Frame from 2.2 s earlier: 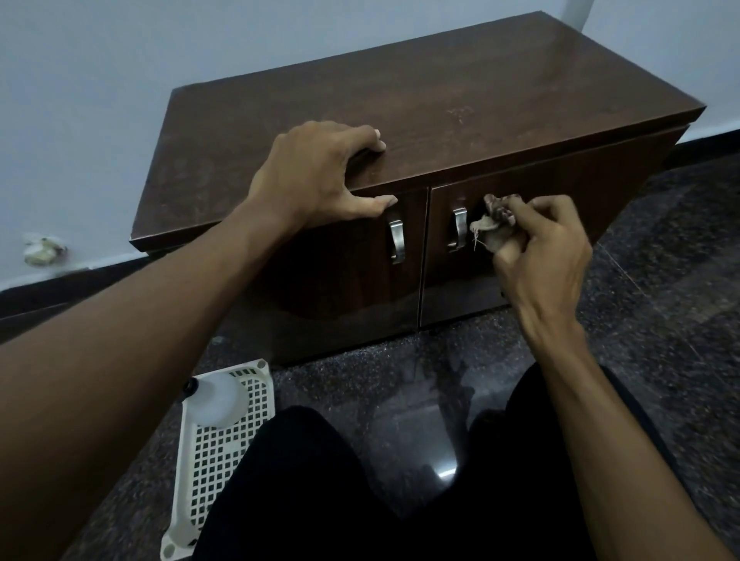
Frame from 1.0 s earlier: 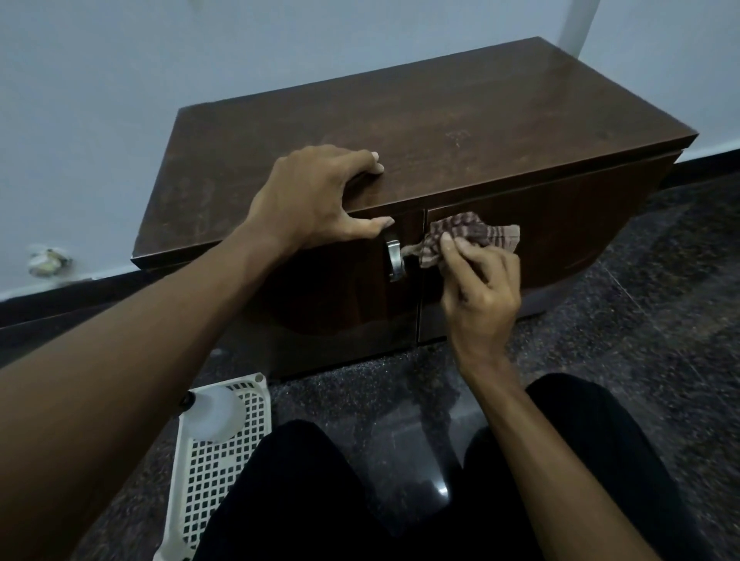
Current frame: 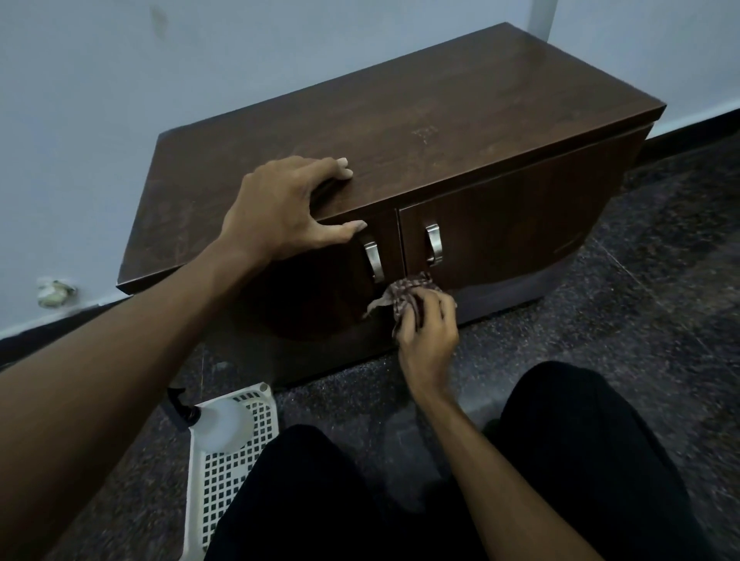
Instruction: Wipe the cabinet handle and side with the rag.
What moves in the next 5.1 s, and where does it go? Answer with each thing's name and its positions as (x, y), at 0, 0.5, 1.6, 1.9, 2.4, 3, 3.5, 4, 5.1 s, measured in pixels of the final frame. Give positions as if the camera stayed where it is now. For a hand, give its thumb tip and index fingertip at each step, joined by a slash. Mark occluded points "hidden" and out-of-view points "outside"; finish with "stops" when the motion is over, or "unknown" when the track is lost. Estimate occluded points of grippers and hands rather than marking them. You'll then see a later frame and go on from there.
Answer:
brown checkered rag: (405, 296) (427, 288) (439, 290) (389, 303) (384, 258) (389, 272) (393, 282) (391, 300) (384, 294)
right hand: (414, 305)/(415, 289) (440, 276)/(455, 265) (444, 297)/(446, 274) (394, 293)/(401, 277) (397, 273)/(393, 251) (400, 283)/(393, 264) (400, 290)/(399, 265) (397, 306)/(394, 287) (386, 291)/(393, 278)

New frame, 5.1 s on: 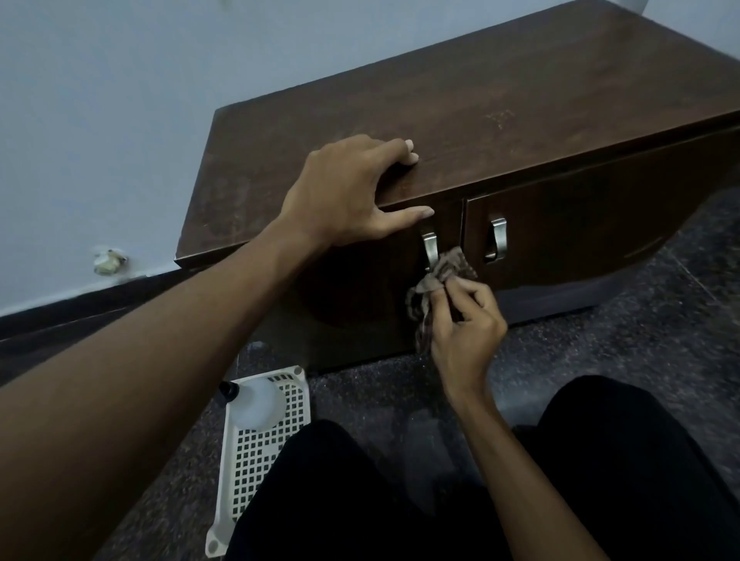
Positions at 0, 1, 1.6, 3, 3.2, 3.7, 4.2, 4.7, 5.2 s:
brown checkered rag: (437, 289) (422, 292) (429, 309) (522, 197) (486, 212) (547, 207) (482, 285) (512, 249) (474, 278)
right hand: (439, 286)/(448, 273) (415, 297)/(421, 288) (426, 301)/(439, 292) (515, 212)/(527, 192) (471, 241)/(461, 227) (544, 233)/(557, 213) (503, 267)/(515, 260) (507, 251)/(515, 238) (476, 282)/(480, 271)

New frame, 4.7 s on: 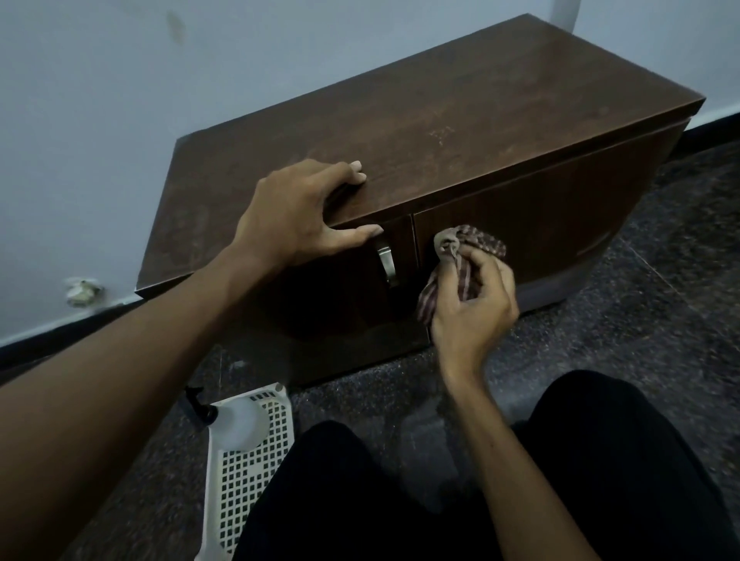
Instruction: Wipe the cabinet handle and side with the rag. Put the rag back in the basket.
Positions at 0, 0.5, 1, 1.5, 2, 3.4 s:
brown checkered rag: (460, 257) (433, 285) (387, 337) (360, 392) (297, 432) (244, 514)
left hand: (379, 227)/(361, 181) (380, 227)/(362, 181) (381, 229)/(362, 178) (367, 228)/(328, 172) (287, 442)/(305, 433) (232, 501)/(229, 508)
right hand: (456, 259)/(462, 247) (435, 290)/(439, 279) (383, 343)/(386, 333) (354, 370)/(347, 356) (286, 435)/(283, 403) (248, 496)/(265, 480)

